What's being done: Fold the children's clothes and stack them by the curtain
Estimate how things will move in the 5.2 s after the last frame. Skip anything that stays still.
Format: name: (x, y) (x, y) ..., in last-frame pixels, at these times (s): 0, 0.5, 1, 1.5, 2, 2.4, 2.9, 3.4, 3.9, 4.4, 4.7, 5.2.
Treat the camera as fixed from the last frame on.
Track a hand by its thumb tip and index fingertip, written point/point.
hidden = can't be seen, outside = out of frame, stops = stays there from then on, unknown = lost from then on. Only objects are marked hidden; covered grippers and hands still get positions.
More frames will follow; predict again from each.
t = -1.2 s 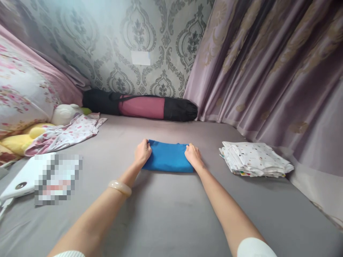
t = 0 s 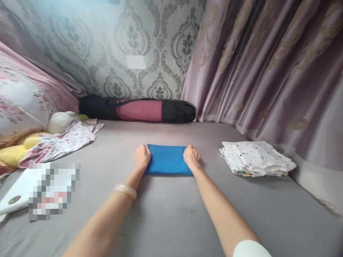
left hand: (146, 146)/(147, 149) (165, 154)/(161, 150) (166, 157)/(162, 149) (165, 153)/(164, 152) (165, 154)/(166, 149) (164, 154)/(162, 147) (163, 153)/(155, 146) (160, 153)/(155, 146) (157, 155)/(152, 147) (162, 161)/(151, 151) (162, 161)/(152, 152) (156, 162)/(153, 154)
right hand: (189, 148)/(188, 149) (169, 154)/(169, 147) (168, 156)/(170, 149) (168, 154)/(169, 149) (166, 155)/(166, 148) (167, 154)/(169, 148) (169, 154)/(178, 147) (174, 152)/(182, 147) (179, 155)/(181, 148) (177, 160)/(183, 152) (174, 159)/(179, 151) (161, 162)/(166, 153)

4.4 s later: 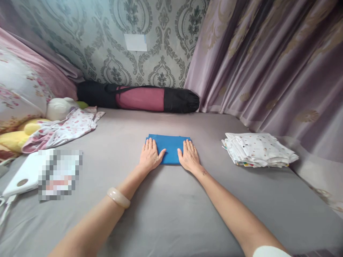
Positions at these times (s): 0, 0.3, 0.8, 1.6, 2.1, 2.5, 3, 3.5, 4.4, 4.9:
left hand: (165, 150)/(154, 141) (164, 150)/(154, 141) (158, 150)/(155, 143) (148, 148)/(150, 143) (142, 146)/(145, 142) (140, 144)/(141, 139) (156, 149)/(157, 143) (163, 154)/(158, 145) (168, 155)/(159, 147) (157, 137)/(156, 137)
right hand: (179, 150)/(185, 142) (177, 149)/(182, 141) (164, 151)/(168, 143) (155, 143)/(159, 136) (150, 143)/(154, 136) (144, 143)/(147, 136) (161, 144)/(164, 136) (169, 145)/(172, 138) (179, 143)/(182, 140) (182, 138)/(181, 137)

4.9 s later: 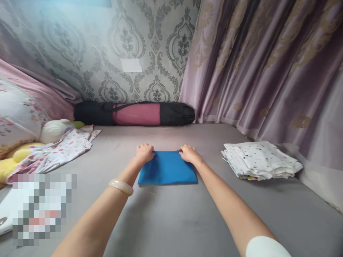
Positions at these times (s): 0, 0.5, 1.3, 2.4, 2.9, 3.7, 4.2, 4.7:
blue children's shirt: (168, 168) (168, 168) (166, 148) (166, 162) stops
left hand: (154, 153)/(153, 153) (152, 155)/(152, 152) (145, 146)/(151, 143) (165, 159)/(163, 151) (164, 160)/(164, 153) (166, 156)/(166, 149) (165, 155)/(163, 148) (165, 155)/(157, 147)
right hand: (180, 153)/(179, 151) (183, 153)/(179, 150) (186, 148)/(181, 148) (167, 159)/(166, 150) (167, 160)/(166, 152) (167, 157)/(165, 149) (168, 156)/(168, 147) (169, 155)/(173, 146)

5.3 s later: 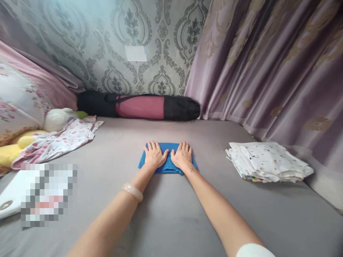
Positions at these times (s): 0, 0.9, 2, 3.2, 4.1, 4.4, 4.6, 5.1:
left hand: (167, 150)/(156, 142) (158, 154)/(153, 146) (161, 154)/(154, 146) (149, 152)/(151, 147) (138, 153)/(142, 147) (135, 153)/(138, 147) (134, 152)/(136, 147) (141, 149)/(145, 144)
right hand: (174, 150)/(182, 143) (181, 153)/(183, 146) (179, 153)/(184, 146) (159, 151)/(164, 144) (152, 151)/(158, 143) (143, 151)/(149, 143) (142, 154)/(146, 145) (151, 148)/(152, 143)

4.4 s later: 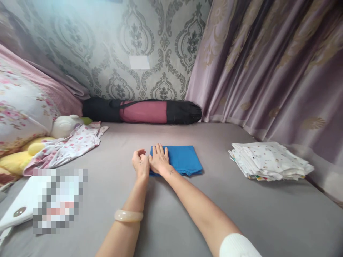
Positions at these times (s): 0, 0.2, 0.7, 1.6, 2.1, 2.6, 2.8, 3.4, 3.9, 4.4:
blue children's shirt: (175, 160) (175, 160) (175, 160) (175, 160) (175, 160) (175, 160) (175, 161) (179, 161) (184, 162) (247, 153)
left hand: (143, 156)/(145, 150) (142, 156)/(143, 151) (148, 152)/(151, 148) (164, 157)/(161, 150) (166, 159)/(162, 152) (152, 155)/(149, 160) (154, 155)/(149, 161) unknown
right hand: (150, 154)/(155, 146) (148, 157)/(152, 148) (158, 151)/(158, 146) (176, 152)/(176, 146) (183, 155)/(185, 148) (200, 151)/(198, 156) (195, 153)/(195, 157) unknown

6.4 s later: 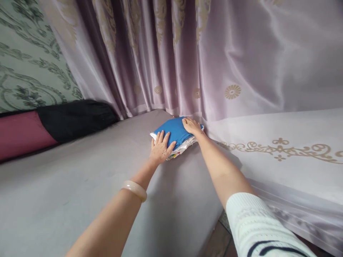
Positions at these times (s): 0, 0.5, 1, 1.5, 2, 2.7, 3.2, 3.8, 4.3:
left hand: (175, 143)/(169, 133) (139, 164)/(135, 155) unknown
right hand: (184, 119)/(182, 120) (166, 130)/(171, 124) (166, 130)/(172, 125) (135, 154)/(136, 152) (81, 198)/(84, 189) (80, 199)/(82, 191) (79, 199)/(80, 192) (75, 195)/(69, 177) (93, 166)/(98, 169)

